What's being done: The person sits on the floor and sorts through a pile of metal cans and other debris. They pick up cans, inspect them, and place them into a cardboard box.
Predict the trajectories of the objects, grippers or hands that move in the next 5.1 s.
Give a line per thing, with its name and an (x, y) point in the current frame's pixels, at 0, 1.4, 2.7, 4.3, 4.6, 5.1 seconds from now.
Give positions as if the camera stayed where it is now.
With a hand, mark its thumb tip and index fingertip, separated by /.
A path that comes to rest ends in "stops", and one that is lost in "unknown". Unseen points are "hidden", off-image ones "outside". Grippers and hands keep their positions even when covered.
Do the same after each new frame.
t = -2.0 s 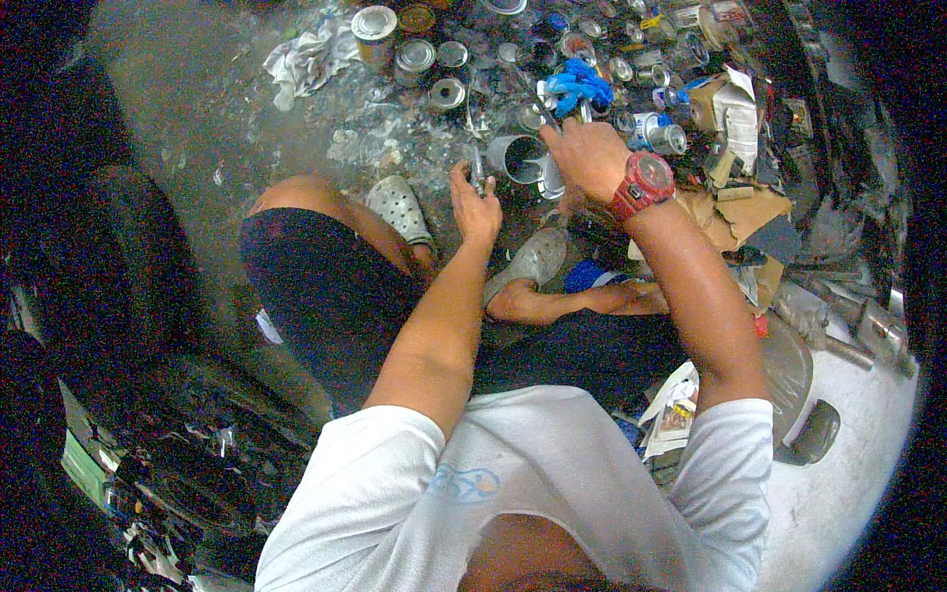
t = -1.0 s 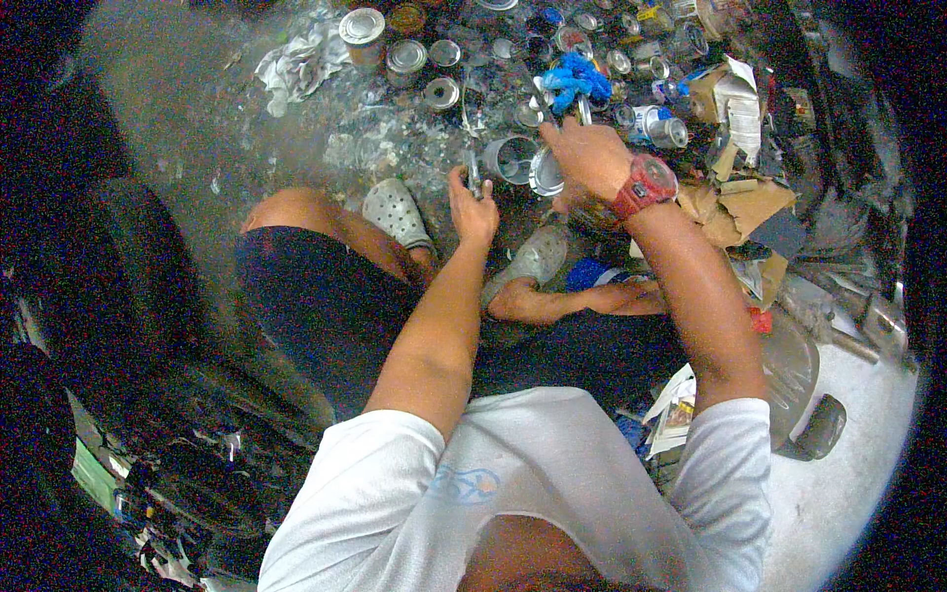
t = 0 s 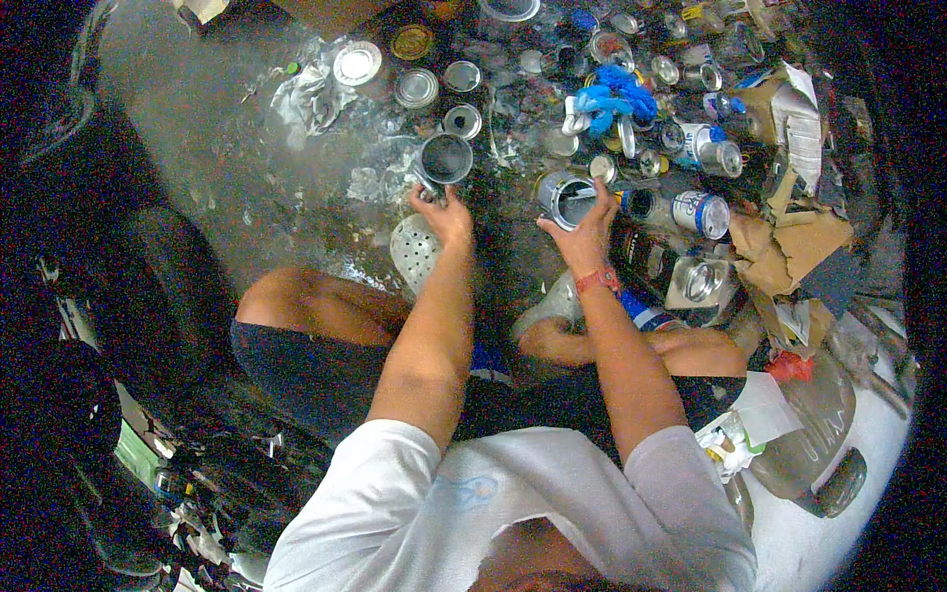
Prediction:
open silver can of dark paint: (568, 200) (585, 212) stops
gold can with white label: (441, 6) outside (483, 101) (554, 60) (529, 39) outside
flat metal stirring stick: (583, 194) (633, 206) hidden (677, 166) (681, 112) (568, 14)
left hand: (448, 184)/(416, 183) (551, 2)/outside (463, 142)/(447, 61) (526, 23)/(554, 29) (506, 18)/(527, 12) outside
right hand: (544, 222)/(598, 181) (558, 96)/(540, 88) (492, 152)/(536, 78) (667, 179)/(662, 166) (670, 113)/(659, 101) (546, 35)/(553, 36)

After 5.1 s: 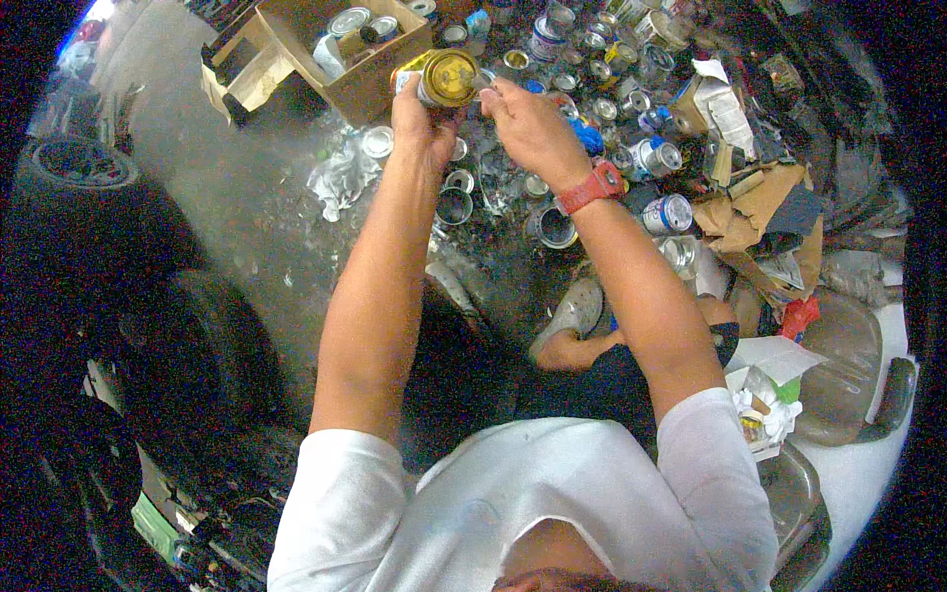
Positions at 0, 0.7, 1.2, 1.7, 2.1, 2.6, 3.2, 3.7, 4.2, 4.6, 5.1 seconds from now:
gold can with white label: (438, 78) (414, 74) (457, 63) (500, 67) (523, 78) (526, 86) (534, 79) (541, 84) (523, 71) (499, 60) (475, 88)
flat metal stirring stick: (490, 80) (445, 76) (501, 66) (547, 74) (557, 76) (569, 79) (583, 82) (591, 121) (598, 160) (601, 189) (579, 220)
left hand: (409, 69)/(435, 59) (393, 60)/(406, 54) (442, 41)/(435, 60) (493, 39)/(479, 70) (512, 46)/(507, 73) (528, 62)/(515, 86) (526, 54)/(516, 78) (540, 53)/(513, 86) (519, 42)/(487, 79) (484, 40)/(492, 35) (488, 90)/(466, 75)
right hand: (480, 94)/(488, 96) (450, 83)/(461, 92) (497, 78)/(511, 85) (543, 81)/(554, 93) (551, 91)/(566, 90) (572, 91)/(582, 100) (580, 82)/(588, 97) (587, 100)/(587, 103) (608, 76)/(609, 84) (628, 156)/(618, 160) (595, 204)/(607, 201)

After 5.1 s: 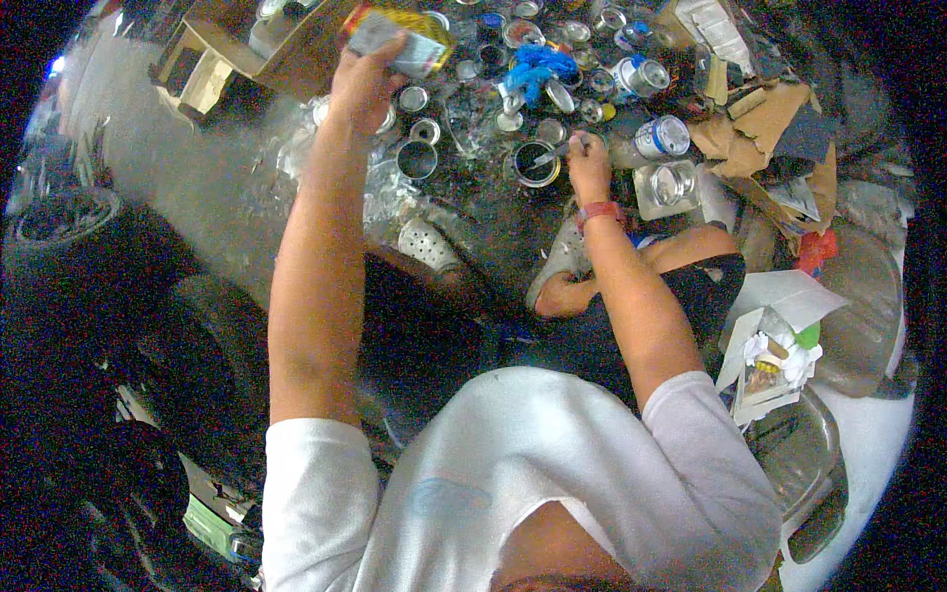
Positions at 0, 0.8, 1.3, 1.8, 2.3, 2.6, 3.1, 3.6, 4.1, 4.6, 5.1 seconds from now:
spray gun with metal cup: (417, 160) (417, 160) (417, 160) (417, 160) (417, 160) (417, 160) (417, 160) (417, 160) (417, 160) (438, 182) (430, 176)
gold can with white label: (397, 40) (372, 112) (376, 120) (372, 124) (369, 131) (370, 134) (372, 135) (369, 137) (427, 106) (467, 116) (462, 116)
left hand: (408, 39)/(386, 29) (388, 141)/(364, 91) (392, 143)/(368, 101) (375, 148)/(364, 107) (374, 145)/(353, 96) (371, 145)/(353, 100) (372, 148)/(355, 98) (373, 146)/(358, 101) (367, 118)/(338, 98) (442, 203)/(415, 209) (433, 196)/(425, 193)
right hand: (568, 133)/(581, 129) (390, 132)/(399, 87) (395, 135)/(405, 91) (387, 140)/(394, 98) (394, 135)/(392, 93) (392, 137)/(391, 93) (391, 134)/(390, 92) (387, 133)/(387, 96) (435, 97)/(439, 89) (483, 107)/(467, 112) (559, 149)/(555, 166)

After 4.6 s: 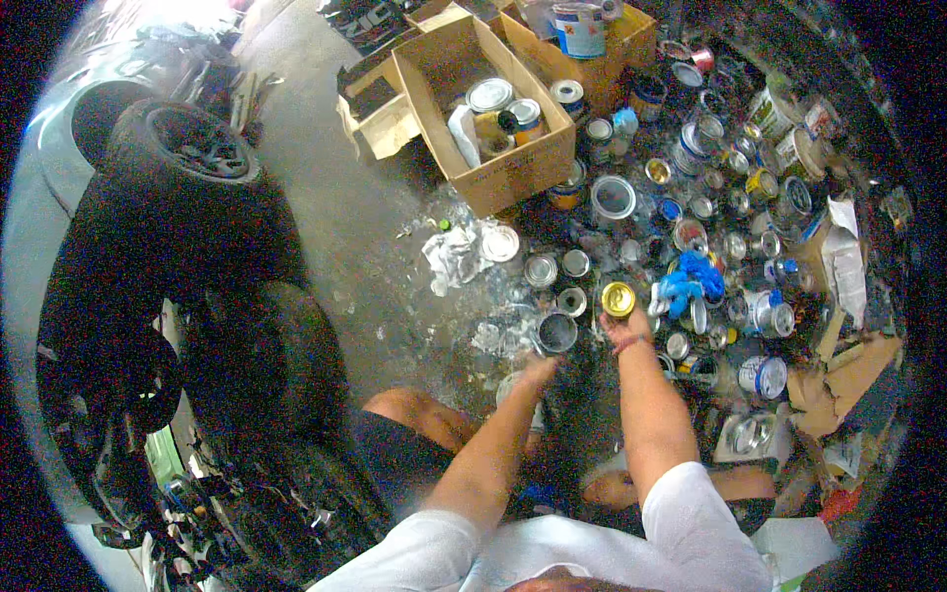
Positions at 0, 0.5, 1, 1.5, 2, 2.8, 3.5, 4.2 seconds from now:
spray gun with metal cup: (556, 333) (556, 332) (584, 328) (611, 332) (638, 356) (636, 362) stops
flat metal stirring stick: (690, 376) (679, 377) (698, 386) (720, 397) (670, 498) (675, 476) (668, 477) (664, 483)
left hand: (553, 357)/(525, 348) (551, 355)/(545, 347) (560, 369)/(551, 367) (582, 371)/(566, 357) (602, 381)/(590, 349) (603, 392)/(592, 362) stops
right hand: (630, 291)/(615, 288) (680, 371)/(670, 383) (669, 350)/(671, 352) (733, 379)/(726, 379) (670, 443)/(672, 430) (665, 428)/(668, 417) (656, 428)/(662, 417) (648, 434)/(656, 419)

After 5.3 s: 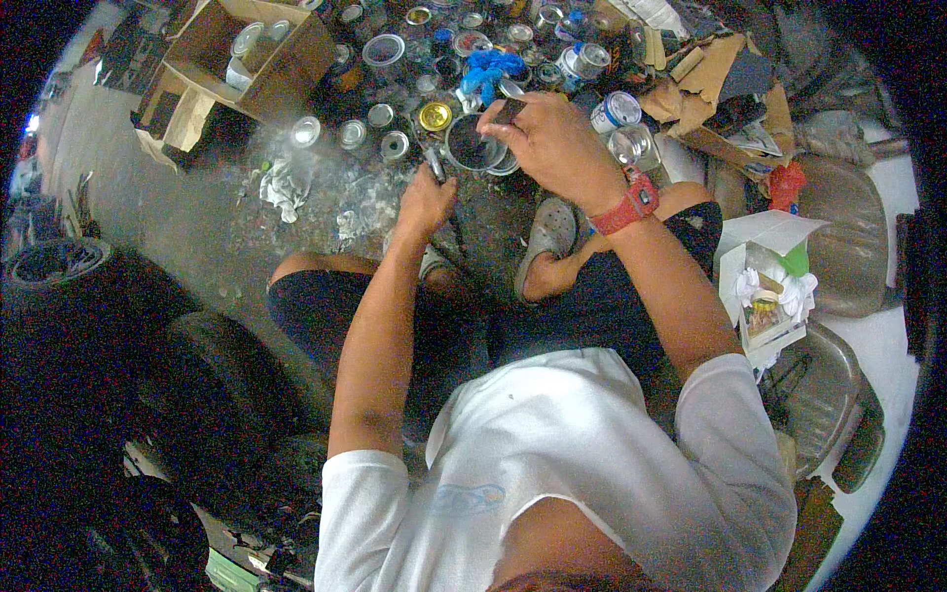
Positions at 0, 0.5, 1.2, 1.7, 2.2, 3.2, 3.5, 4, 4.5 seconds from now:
right hand: (488, 135)/(491, 130) (481, 130)/(485, 128) (474, 125)/(478, 120) (476, 127)/(481, 122) (485, 129)/(487, 125) (475, 132)/(475, 126) (483, 127)/(477, 123) (483, 126)/(475, 124) (475, 120)/(478, 117)

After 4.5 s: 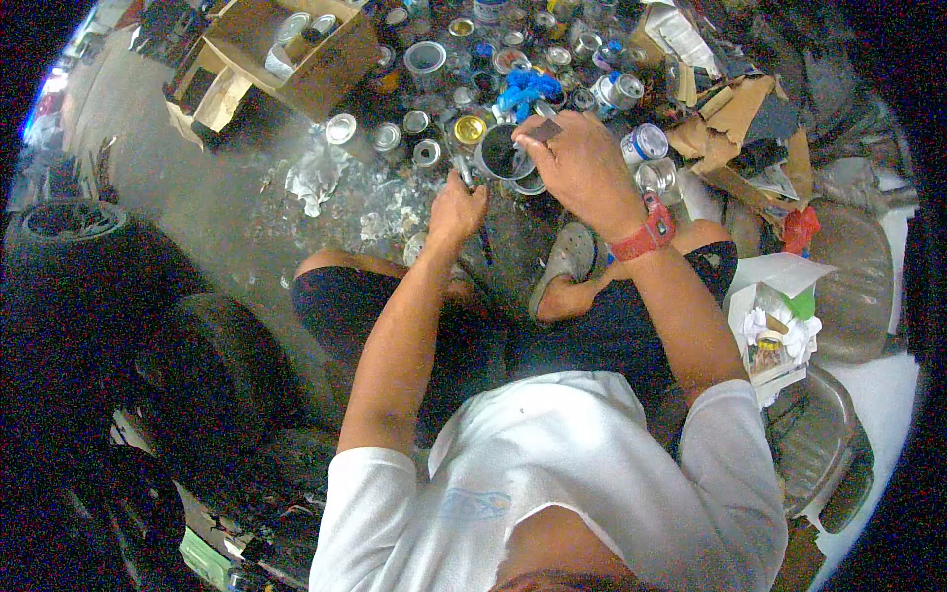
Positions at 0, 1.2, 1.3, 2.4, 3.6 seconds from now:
spray gun with metal cup: (502, 154) (493, 154) (496, 154) (467, 126) (521, 171)
flat metal stirring stick: (539, 135) (540, 130) (541, 133) (608, 151) hidden
left hand: (481, 187)/(456, 172) (488, 189)/(462, 174) (483, 189)/(456, 174) (482, 172)/(476, 169) (525, 188)/(507, 178)
right hand: (521, 144)/(523, 141) (528, 149)/(532, 139) (526, 150)/(528, 141) (623, 133)/(615, 147) (641, 96)/(649, 63)

